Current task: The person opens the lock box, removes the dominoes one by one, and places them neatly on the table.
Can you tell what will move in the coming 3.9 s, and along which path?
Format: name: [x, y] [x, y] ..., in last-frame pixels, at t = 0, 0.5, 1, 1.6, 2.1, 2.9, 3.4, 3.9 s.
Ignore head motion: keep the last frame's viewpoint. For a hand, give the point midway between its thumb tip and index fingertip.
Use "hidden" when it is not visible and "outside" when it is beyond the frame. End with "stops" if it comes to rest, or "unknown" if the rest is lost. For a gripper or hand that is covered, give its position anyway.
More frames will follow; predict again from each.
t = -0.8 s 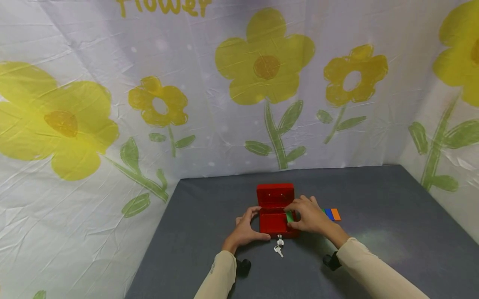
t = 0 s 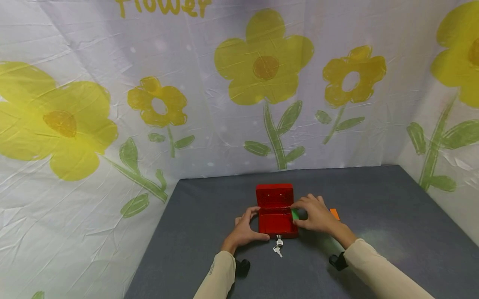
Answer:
green domino: [295, 215] [301, 216] [310, 215] [322, 214] [333, 215] [341, 214] stops
right hand: [287, 215] [293, 215] [302, 215] [314, 213] [323, 214] [332, 213] stops

